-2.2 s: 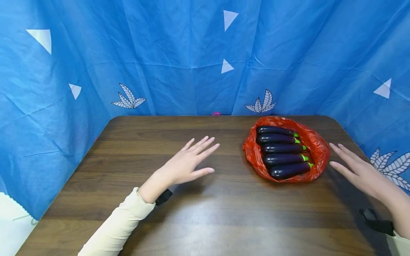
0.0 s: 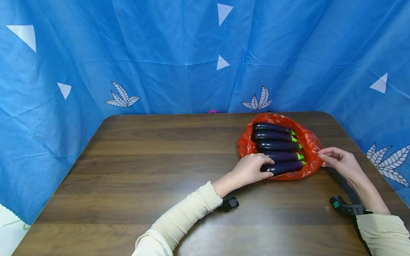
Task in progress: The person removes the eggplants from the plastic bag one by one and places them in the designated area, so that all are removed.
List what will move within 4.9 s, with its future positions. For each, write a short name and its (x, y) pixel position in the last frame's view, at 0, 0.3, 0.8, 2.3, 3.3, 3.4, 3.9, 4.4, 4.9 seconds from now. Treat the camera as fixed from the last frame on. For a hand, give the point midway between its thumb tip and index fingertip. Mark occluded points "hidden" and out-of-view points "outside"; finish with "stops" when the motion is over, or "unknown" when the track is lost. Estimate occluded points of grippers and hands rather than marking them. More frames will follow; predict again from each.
dark purple eggplant: (283, 167) (282, 168) (282, 168) (276, 157) (217, 123) (215, 124) (216, 131) stops
left hand: (275, 170) (275, 173) (274, 172) (260, 157) (200, 125) (198, 126) (199, 130) (198, 132) (199, 133)

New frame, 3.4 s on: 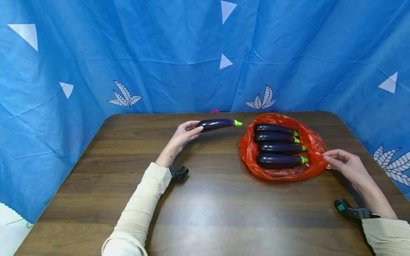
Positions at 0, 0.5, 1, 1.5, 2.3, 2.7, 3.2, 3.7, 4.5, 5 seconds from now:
dark purple eggplant: (218, 124) (218, 131) stops
left hand: (200, 126) (201, 129) (200, 132) (201, 133) (200, 131) (199, 131) (200, 130) (199, 129) (229, 116) (259, 118)

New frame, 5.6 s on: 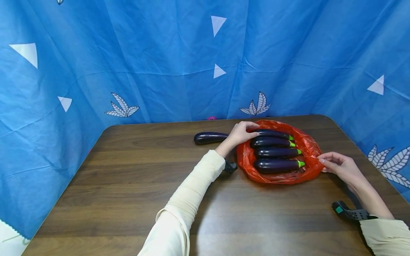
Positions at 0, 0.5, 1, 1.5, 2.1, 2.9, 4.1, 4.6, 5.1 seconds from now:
dark purple eggplant: (272, 134) (272, 134) (272, 134) (272, 134) (270, 131) (259, 126) (226, 138) (212, 143) (209, 146)
left hand: (260, 130) (258, 132) (257, 133) (258, 133) (256, 129) (242, 126) (207, 140) (194, 146) (191, 149)

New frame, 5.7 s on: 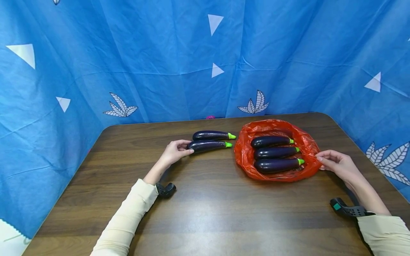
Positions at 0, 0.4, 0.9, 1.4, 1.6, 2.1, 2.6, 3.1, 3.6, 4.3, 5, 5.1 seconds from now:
left hand: (191, 148) (191, 147) (191, 147) (190, 148) (190, 149) (190, 149) (188, 146) (189, 147) (189, 148) (188, 146) (215, 132) (224, 130)

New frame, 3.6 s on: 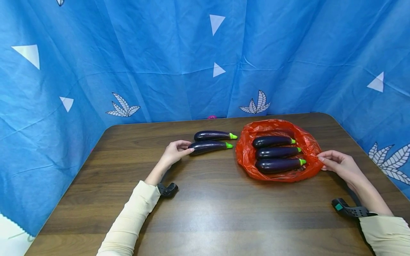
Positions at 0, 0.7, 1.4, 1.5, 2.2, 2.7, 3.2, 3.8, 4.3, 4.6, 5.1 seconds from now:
dark purple eggplant: (273, 142) (273, 142) (273, 142) (273, 142) (273, 142) (273, 142) (273, 141) (273, 139) (266, 138) (263, 138) (259, 138)
left hand: (191, 148) (190, 146) (216, 131) (226, 129) (267, 135) (264, 137) (262, 141) (262, 138) (255, 135) (250, 134) (245, 134)

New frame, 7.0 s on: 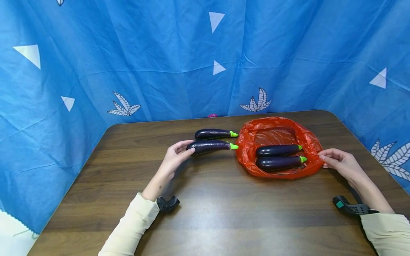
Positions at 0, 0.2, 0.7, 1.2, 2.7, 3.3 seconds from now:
dark purple eggplant: (211, 146) (208, 149) (206, 154) (204, 155) (204, 158) (204, 159)
left hand: (193, 147) (190, 149) (189, 154) (187, 155) (186, 157) (184, 153)

